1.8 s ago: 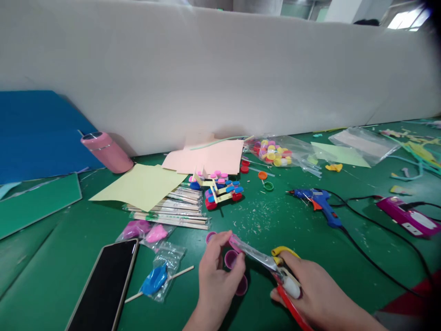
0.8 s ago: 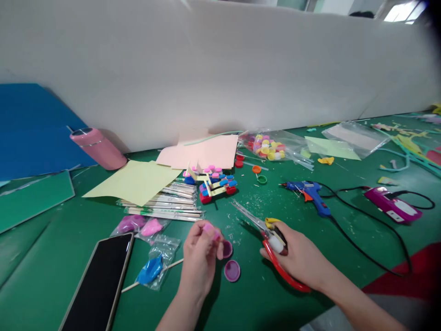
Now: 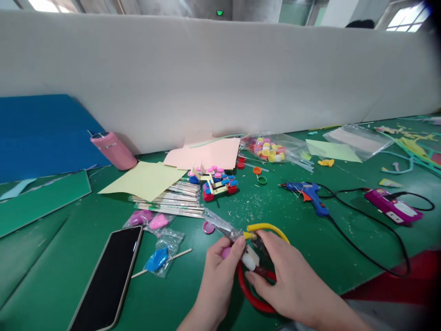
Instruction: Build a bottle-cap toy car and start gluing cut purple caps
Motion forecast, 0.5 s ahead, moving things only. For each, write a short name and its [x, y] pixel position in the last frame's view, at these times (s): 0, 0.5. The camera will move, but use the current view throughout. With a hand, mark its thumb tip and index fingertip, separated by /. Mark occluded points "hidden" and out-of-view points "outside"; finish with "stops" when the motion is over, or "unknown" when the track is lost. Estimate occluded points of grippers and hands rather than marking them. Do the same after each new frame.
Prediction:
red and yellow handled scissors: [249, 255] [254, 266]
left hand: [243, 238]/[245, 249] [250, 243]/[250, 260]
right hand: [252, 269]/[251, 236] [258, 234]/[253, 220]

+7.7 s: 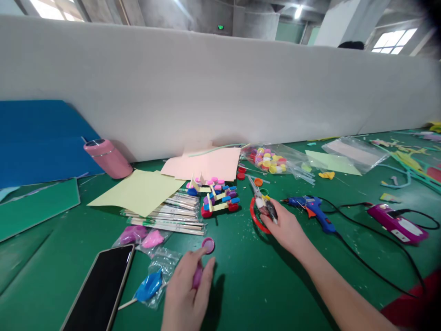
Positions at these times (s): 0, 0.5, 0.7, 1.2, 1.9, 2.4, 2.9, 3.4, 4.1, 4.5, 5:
red and yellow handled scissors: [261, 204] [256, 193] [257, 196] [257, 196] [257, 196] [257, 196] [255, 195] [262, 215] [264, 238] stops
pink-purple bottle cap: hidden hidden hidden hidden [196, 250] [199, 254] [201, 256] [203, 258] [203, 257] [204, 255] [212, 251]
purple bottle cap: [208, 246] [208, 246] [208, 246] [211, 244] [223, 256] stops
purple bottle cap: [197, 277] [211, 272] [217, 270] [228, 266] [229, 272] stops
left hand: [213, 264]/[210, 250] [216, 269]/[211, 255] [230, 266]/[223, 251] [189, 225]/[197, 223] [201, 237]/[207, 232] [203, 235]/[203, 249] [208, 237]/[209, 249] [209, 238]/[209, 252] [209, 239]/[212, 245] [209, 243]/[213, 236] [211, 256]/[218, 238]
right hand: [262, 214]/[264, 201] [246, 213]/[244, 200] [239, 229]/[234, 215] [215, 269]/[206, 239] [240, 227]/[234, 218] [238, 228]/[234, 220] [256, 197]/[257, 190] [268, 222]/[265, 206] [255, 189]/[255, 183] [265, 180]/[265, 174] [317, 215]/[319, 209]

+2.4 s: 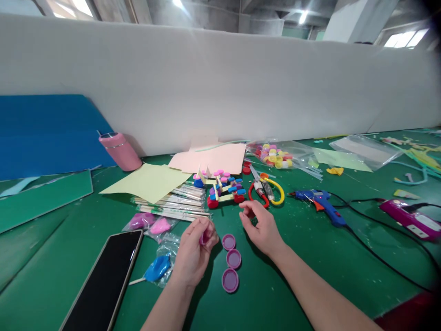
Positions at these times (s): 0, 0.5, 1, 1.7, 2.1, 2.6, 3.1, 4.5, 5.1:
red and yellow handled scissors: [262, 187] [260, 186] [268, 202] [265, 213] stops
pink-purple bottle cap: [205, 236] [207, 239] [208, 241] [209, 239] [210, 238] [218, 233] [221, 229] [236, 236] [234, 235]
blue hot glue gun: [321, 201] [321, 201] [321, 201] [321, 201] [321, 201] [320, 200] [341, 196] [255, 207] [265, 198]
left hand: [209, 219]/[209, 232] [214, 222]/[215, 233] [214, 222]/[215, 235] [214, 223]/[218, 229] [215, 227]/[218, 221] [217, 238]/[224, 221] [221, 224]/[227, 217] [235, 233]/[237, 231] [236, 232]/[236, 233]
right hand: [244, 215]/[239, 208] [261, 190]/[263, 183] [274, 213]/[271, 197] [260, 182]/[260, 177] [270, 172]/[270, 167] [325, 209]/[326, 203] [337, 208]/[336, 213] [240, 228]/[245, 221] [252, 219]/[256, 218]

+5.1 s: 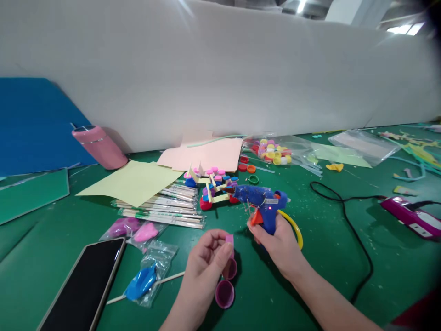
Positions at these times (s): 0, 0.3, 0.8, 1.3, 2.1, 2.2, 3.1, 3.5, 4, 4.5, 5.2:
pink-purple bottle cap: [229, 244] [233, 244] [214, 233] [204, 234] [210, 241] [210, 240] [212, 241] stops
blue hot glue gun: [264, 200] [250, 210] [294, 182] [281, 203] [267, 227] stops
left hand: [231, 241]/[232, 242] [237, 250]/[234, 239] [220, 235]/[211, 224] [213, 238]/[205, 223] [215, 248]/[210, 231] [215, 248]/[209, 230] [215, 248]/[212, 228] [214, 249]/[212, 230] [215, 250]/[214, 230] stops
right hand: [250, 224]/[253, 222] [239, 237]/[243, 232] [293, 198]/[290, 202] [280, 218]/[285, 228] [274, 248]/[265, 246] [274, 247]/[264, 246] [273, 247]/[264, 247] [274, 247]/[266, 248] [275, 248]/[270, 252] [274, 245]/[271, 252] [274, 245]/[270, 251]

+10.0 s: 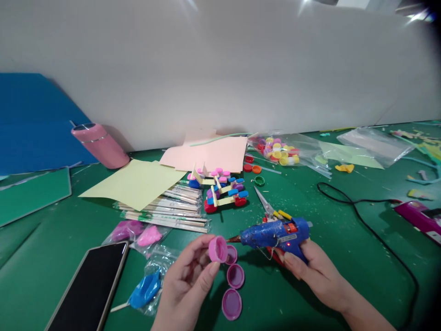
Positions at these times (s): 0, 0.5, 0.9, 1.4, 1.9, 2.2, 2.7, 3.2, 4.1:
blue hot glue gun: [280, 234] [279, 237] [279, 238] [280, 241] stops
right hand: [284, 254]/[283, 265] [284, 256]/[281, 265] [285, 257]/[280, 263] [285, 261]/[275, 258] [285, 263]/[274, 260] [286, 265]/[272, 256] stops

